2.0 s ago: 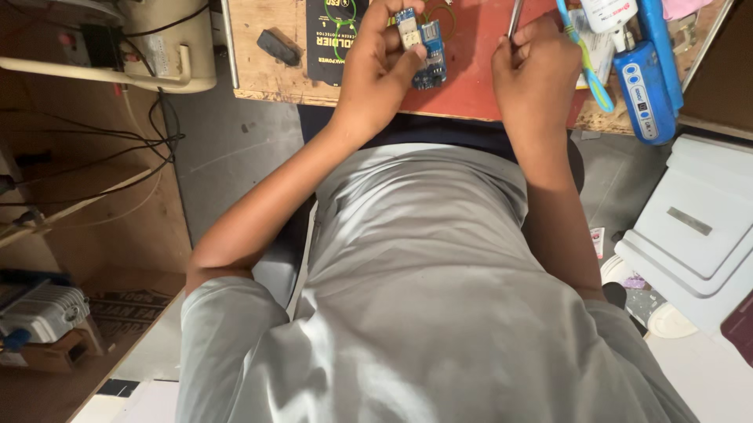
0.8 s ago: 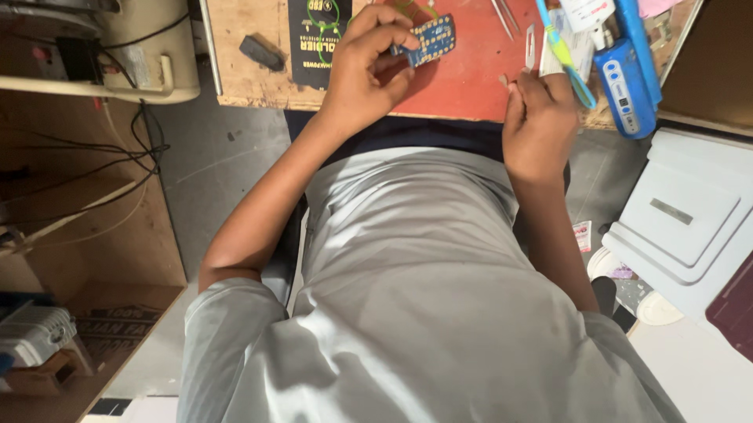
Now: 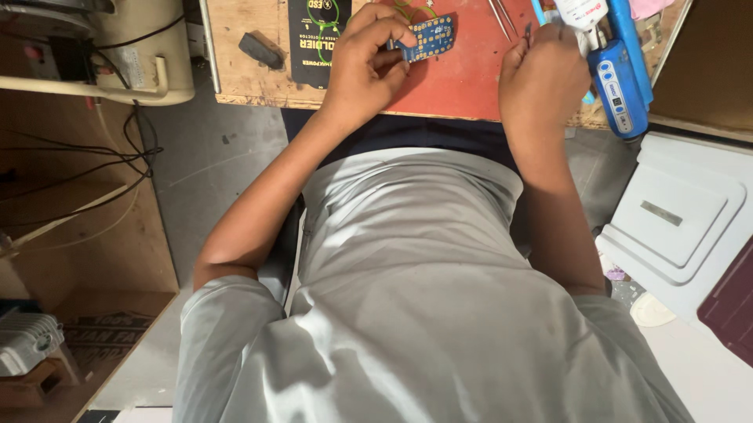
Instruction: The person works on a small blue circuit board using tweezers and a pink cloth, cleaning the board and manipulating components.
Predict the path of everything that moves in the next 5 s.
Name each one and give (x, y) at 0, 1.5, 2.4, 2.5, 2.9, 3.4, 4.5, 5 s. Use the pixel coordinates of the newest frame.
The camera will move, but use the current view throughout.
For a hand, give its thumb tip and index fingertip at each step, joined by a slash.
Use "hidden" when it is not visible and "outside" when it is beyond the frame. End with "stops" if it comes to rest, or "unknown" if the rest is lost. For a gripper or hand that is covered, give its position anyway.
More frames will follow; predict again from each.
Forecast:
small blue circuit board: (426, 39) (441, 43) (442, 40) (441, 40) (441, 42) (441, 43) (448, 39) (448, 41)
small metal scalpel blade: (527, 34) (487, 54) (474, 51) (474, 48) (473, 50) (475, 50) (469, 51) (468, 46)
left hand: (402, 63)/(410, 39) (415, 62)/(437, 40) (413, 63)/(437, 39) (414, 63)/(438, 38) (421, 64)/(439, 42) (421, 63)/(442, 44) (432, 73)/(435, 40) (430, 75)/(433, 35)
right hand: (528, 45)/(536, 48) (480, 52)/(479, 44) (480, 50)/(477, 45) (481, 48)/(477, 43) (479, 52)/(477, 46) (477, 52)/(477, 45) (465, 60)/(469, 48) (465, 55)/(468, 43)

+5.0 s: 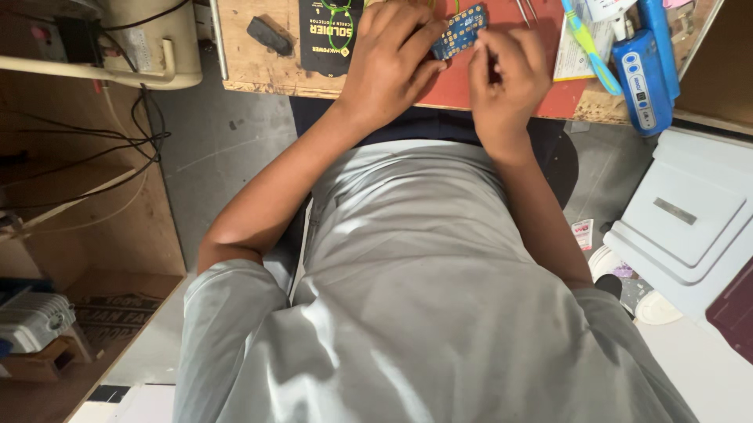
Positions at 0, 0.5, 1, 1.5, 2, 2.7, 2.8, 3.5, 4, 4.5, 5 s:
small metal scalpel blade: (481, 38) (479, 37) (478, 37) (472, 46) (481, 48) (466, 56) (470, 57) (457, 56) (460, 54) (476, 42) (466, 45)
right hand: (478, 46)/(481, 34) (474, 44)/(478, 31) (476, 44)/(479, 31) (475, 48)/(479, 37) (483, 47)/(489, 40) (462, 62)/(469, 61) (463, 59)/(469, 55) (457, 60)/(463, 53) (464, 59)/(468, 51) (475, 41)/(483, 37) (459, 48)/(467, 46)

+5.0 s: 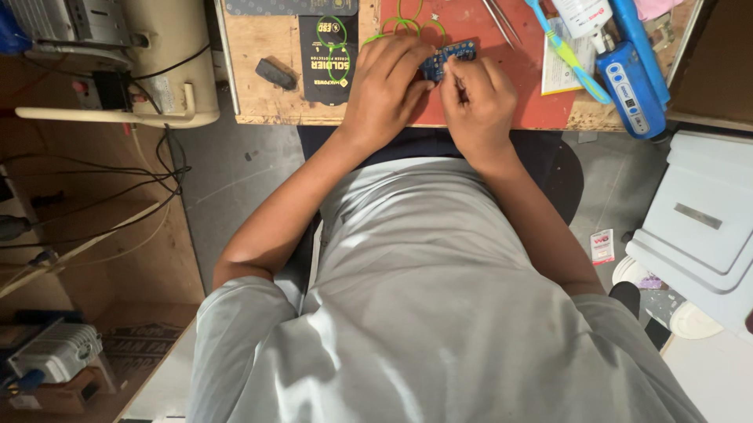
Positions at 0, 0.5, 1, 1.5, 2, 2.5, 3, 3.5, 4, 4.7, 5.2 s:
small metal scalpel blade: (449, 66) (447, 68) (442, 69) (448, 67) (472, 61) (459, 63) (467, 60) (437, 70) (460, 60) (441, 75) (443, 70)
right hand: (444, 69)/(450, 66) (445, 71)/(450, 70) (443, 71)/(448, 71) (449, 68)/(455, 73) (465, 60)/(472, 64) (462, 63)/(467, 63) (458, 63)/(465, 60) (440, 74)/(445, 69) (454, 64)/(460, 60) (446, 76)/(449, 71) (446, 73)/(450, 67)

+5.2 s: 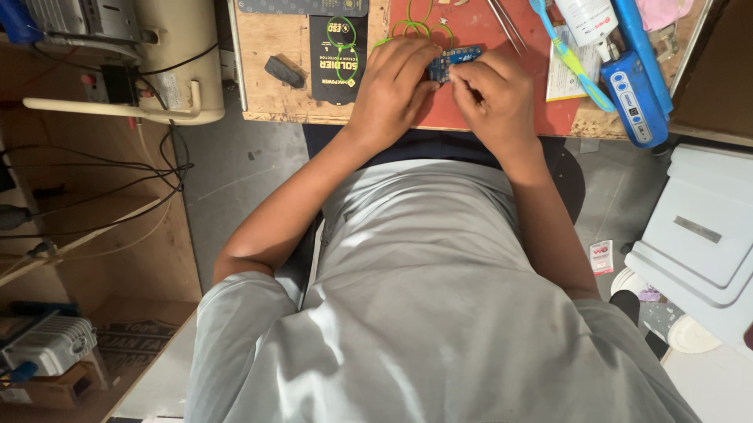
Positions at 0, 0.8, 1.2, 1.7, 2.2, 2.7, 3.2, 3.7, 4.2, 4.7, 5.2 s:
metal tweezers: (504, 21) (504, 21) (504, 21) (504, 21) (504, 21) (504, 21) (504, 21) (497, 13) (529, 30) (518, 88) (495, 98)
small metal scalpel blade: (451, 72) (448, 71) (477, 53) (520, 28) stops
blue and green toothbrush: (571, 60) (571, 60) (573, 64) (558, 58) (552, 59) (555, 58) (560, 51) (557, 61) stops
right hand: (454, 74)/(459, 68) (453, 75)/(455, 69) (520, 39)/(532, 3) (552, 61)/(555, 44) (538, 61)/(548, 39) (544, 57)/(553, 34) (528, 51)/(529, 34) (493, 42)/(509, 35) (521, 36)/(525, 39) (479, 72)/(489, 67) (459, 79)/(473, 78)

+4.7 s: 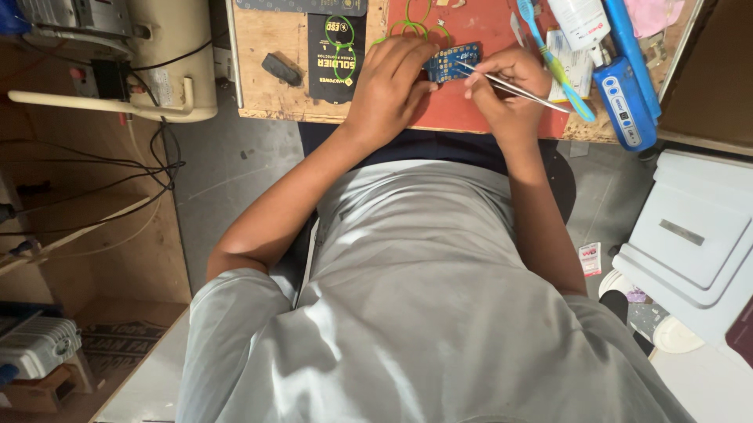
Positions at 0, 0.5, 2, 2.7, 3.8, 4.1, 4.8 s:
metal tweezers: (514, 88) (492, 98) (482, 105) (483, 105) (491, 113) (503, 100) (484, 64)
right hand: (475, 74)/(485, 70) (455, 81)/(469, 80) (450, 81)/(464, 83) (451, 81)/(465, 83) (465, 75)/(476, 78) (479, 57)/(490, 61) (504, 40)/(501, 14)

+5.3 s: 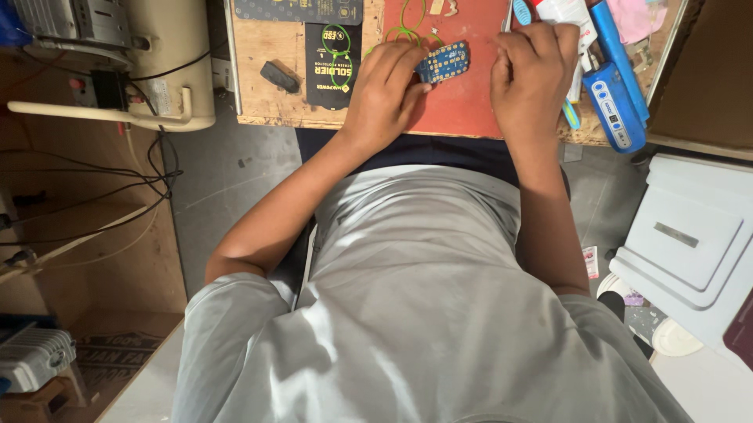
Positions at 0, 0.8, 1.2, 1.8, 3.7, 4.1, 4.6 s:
clear plastic spray bottle: hidden hidden (617, 99) (495, 142) hidden hidden hidden
pink cloth: (638, 19) (638, 19) (638, 19) (638, 19) (638, 19) (638, 19) outside
right hand: (508, 60)/(500, 44) (656, 14)/outside (621, 62)/outside (466, 131)/(484, 59) (666, 51)/(688, 5) (650, 64)/(643, 24) (693, 3)/outside

